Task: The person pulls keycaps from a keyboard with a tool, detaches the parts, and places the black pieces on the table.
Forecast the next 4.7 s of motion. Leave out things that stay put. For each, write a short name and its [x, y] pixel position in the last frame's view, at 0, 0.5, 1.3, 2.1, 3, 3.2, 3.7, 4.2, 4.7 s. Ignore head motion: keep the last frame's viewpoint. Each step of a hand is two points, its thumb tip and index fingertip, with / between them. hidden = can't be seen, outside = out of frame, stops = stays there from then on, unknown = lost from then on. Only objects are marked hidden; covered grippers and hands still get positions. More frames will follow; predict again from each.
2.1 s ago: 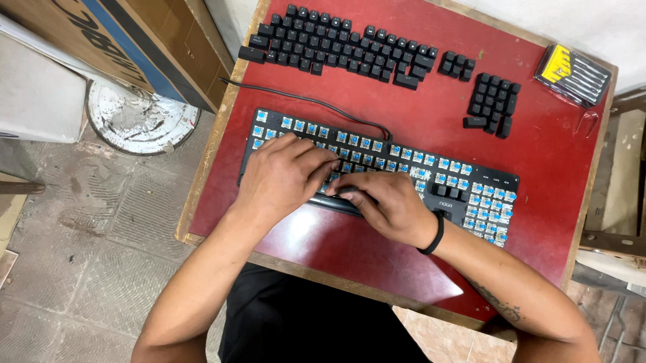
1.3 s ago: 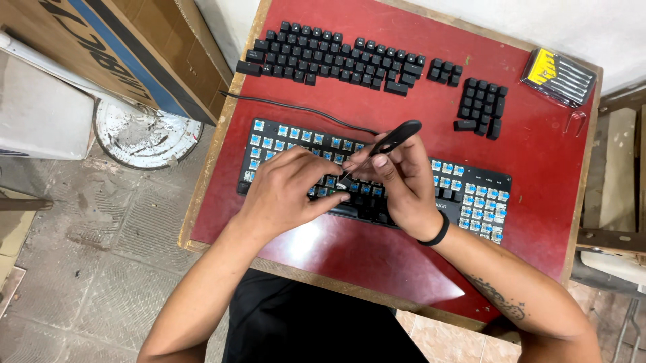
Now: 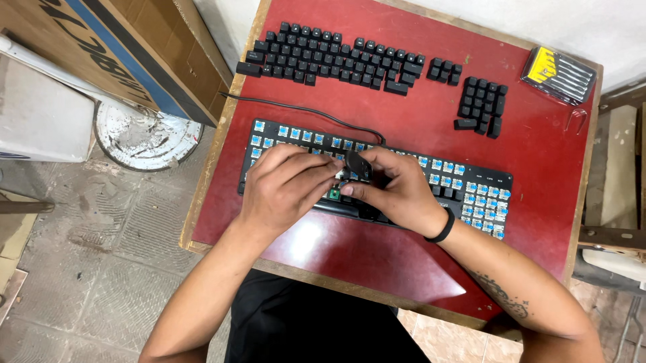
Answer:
black-handled wire keycap puller: [360, 167] [366, 167] [384, 152] [381, 155] [375, 159] [375, 157] [385, 144] stops
black keycap: [348, 175] [349, 181] [360, 166] [360, 168] [352, 166] [351, 162] [323, 98] [322, 98] [322, 87]
blue and white key switch: [339, 174] [340, 185] hidden hidden [335, 194] stops
left hand: [335, 172]/[338, 167] [341, 182]/[338, 173] [335, 194]/[331, 193] [323, 183]/[324, 196] [341, 179]/[343, 151] [349, 170]/[350, 155] [319, 105]/[323, 94] [316, 100]/[318, 94] [308, 93]/[313, 90]
right hand: [340, 184]/[345, 165] [343, 186]/[351, 176] [353, 174]/[356, 155] [353, 177]/[355, 155] [352, 171]/[354, 154] [355, 170]/[353, 153] [362, 158]/[361, 135] [366, 155]/[364, 139] [367, 153]/[364, 139]

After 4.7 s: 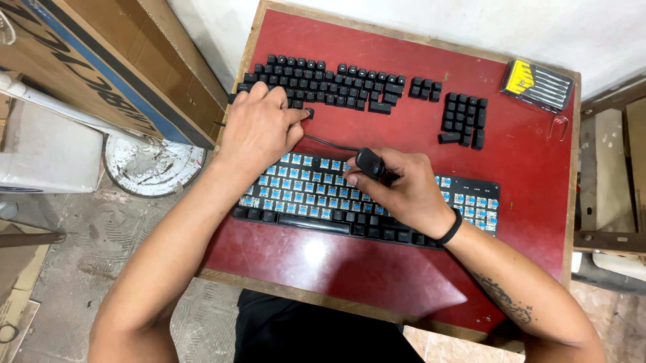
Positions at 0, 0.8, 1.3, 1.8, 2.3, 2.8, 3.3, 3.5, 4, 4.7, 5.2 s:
black-handled wire keycap puller: [371, 165] [367, 146] [357, 206] [371, 204] [372, 162] [371, 162] [378, 163] [378, 162] [372, 164] stops
black keycap: [337, 215] [337, 215] [337, 215] [346, 215] [359, 213] [356, 210] [329, 187] [311, 145] [315, 124] [321, 115] [318, 108]
left hand: [296, 120]/[301, 116] [317, 176]/[326, 167] [322, 184]/[329, 184] [323, 186]/[327, 186] [355, 212]/[353, 204] [352, 211]/[351, 200] [328, 186]/[332, 179] [306, 149]/[308, 145] [313, 134]/[312, 124] [311, 104]/[304, 118] [313, 99]/[301, 115]
right hand: [352, 173]/[348, 161] [372, 151]/[353, 154] [345, 213]/[336, 203] [356, 205]/[345, 203] [367, 178]/[357, 172] [365, 175]/[358, 170] [371, 172]/[362, 158] [369, 174]/[360, 161] [367, 178]/[360, 166] stops

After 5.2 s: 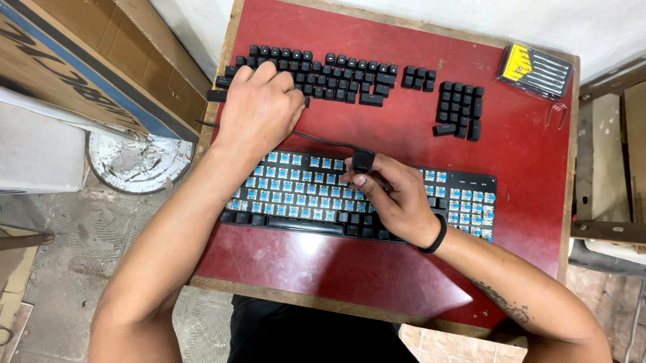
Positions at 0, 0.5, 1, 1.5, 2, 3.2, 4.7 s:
black-handled wire keycap puller: [361, 163] [383, 154] [364, 208] [359, 224] [375, 205] [393, 166] [391, 170]
black keycap: [343, 217] [343, 217] [343, 217] [343, 216] [343, 216] [360, 205] [318, 105]
left hand: [300, 92]/[287, 109] [333, 177]/[332, 176] [334, 181]/[334, 177] [337, 185]/[336, 178] [335, 183]/[334, 179] [362, 213]/[360, 196] [312, 100]/[305, 108]
right hand: [358, 177]/[349, 164] [373, 168]/[364, 158] [354, 213]/[346, 202] [352, 219]/[341, 215] [370, 206]/[357, 205] [386, 177]/[376, 163] [385, 185]/[375, 170]

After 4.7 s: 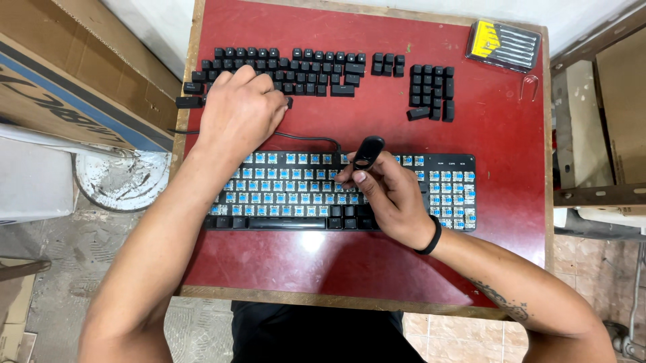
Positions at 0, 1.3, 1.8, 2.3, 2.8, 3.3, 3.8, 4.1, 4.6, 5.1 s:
black-handled wire keycap puller: [364, 158] [350, 195] [339, 218] [360, 197] [384, 170] [392, 224] [403, 256] [363, 178] [360, 169] [383, 148]
black keycap: [336, 211] [336, 211] [336, 210] [336, 208] [341, 188] [340, 201] [333, 208] [340, 200] [350, 188] [357, 170]
blue and white key switch: hidden hidden hidden hidden [338, 196] hidden hidden hidden hidden [335, 214]
left hand: [283, 97]/[277, 106] [329, 177]/[326, 172] [327, 178]/[325, 173] [326, 177]/[325, 173] [335, 197]/[335, 179] [336, 208]/[334, 188] [326, 215]/[327, 197] [332, 196]/[334, 194] [337, 184]/[335, 185] [333, 210]/[334, 208]
right hand: [359, 174]/[349, 160] [344, 203]/[333, 193] [338, 215]/[323, 213] [354, 198]/[341, 194] [372, 175]/[366, 167] [382, 216]/[373, 211] [391, 254]/[378, 243] [351, 200]/[368, 179] [345, 197]/[356, 186] [354, 177]/[360, 165]

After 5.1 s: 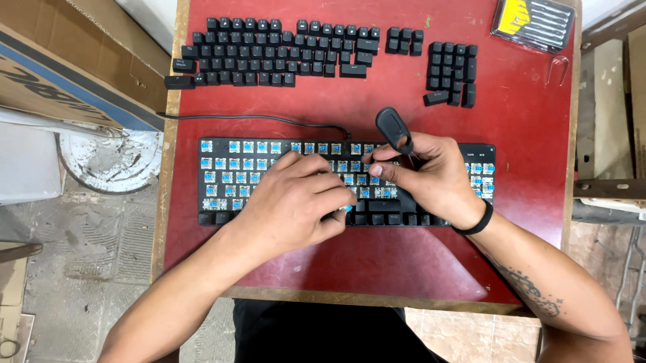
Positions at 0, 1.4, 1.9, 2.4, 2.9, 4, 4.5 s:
black-handled wire keycap puller: [399, 137] [393, 144] [393, 144] [388, 147] [378, 144] [386, 138] [389, 131]
black keycap: [368, 159] [365, 164] [366, 165] [365, 167] [375, 174] [306, 75] [304, 77]
left hand: [344, 205]/[345, 202] [347, 205]/[335, 202] [344, 200]/[332, 205] [338, 203]/[335, 191] [376, 181]/[368, 174] [301, 75]/[297, 79] [332, 133]/[330, 132]
right hand: [366, 169]/[373, 155] [364, 174]/[371, 161] [364, 172]/[369, 159] [363, 174]/[369, 161] [359, 183]/[372, 147] [379, 153]/[378, 146] [400, 146]/[386, 141]

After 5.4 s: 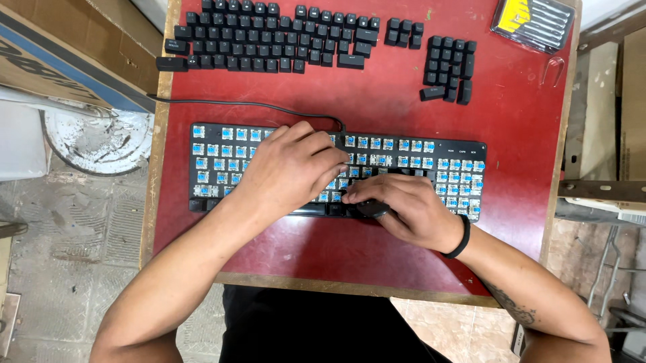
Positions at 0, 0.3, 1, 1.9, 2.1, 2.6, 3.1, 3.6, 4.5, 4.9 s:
black-handled wire keycap puller: [369, 208] [393, 203] [410, 145] [433, 139] [436, 136] [432, 137] [425, 142] stops
black keycap: [355, 199] [356, 199] [366, 187] [320, 121] [312, 93] [318, 76] [317, 72] [316, 73] [314, 75] [311, 67]
left hand: [342, 162]/[336, 162] [343, 161]/[337, 161] [370, 192]/[369, 175] [326, 123]/[319, 119] [305, 98]/[310, 88] [310, 93]/[312, 79] [315, 81]/[315, 67] [323, 87]/[319, 89] [310, 73]/[301, 79] [306, 65]/[299, 72]
right hand: [361, 203]/[347, 198] [373, 197]/[363, 195] [395, 162]/[390, 152] [416, 156]/[408, 146] [418, 154]/[411, 143] [412, 156]/[405, 146] [407, 161]/[400, 150] stops

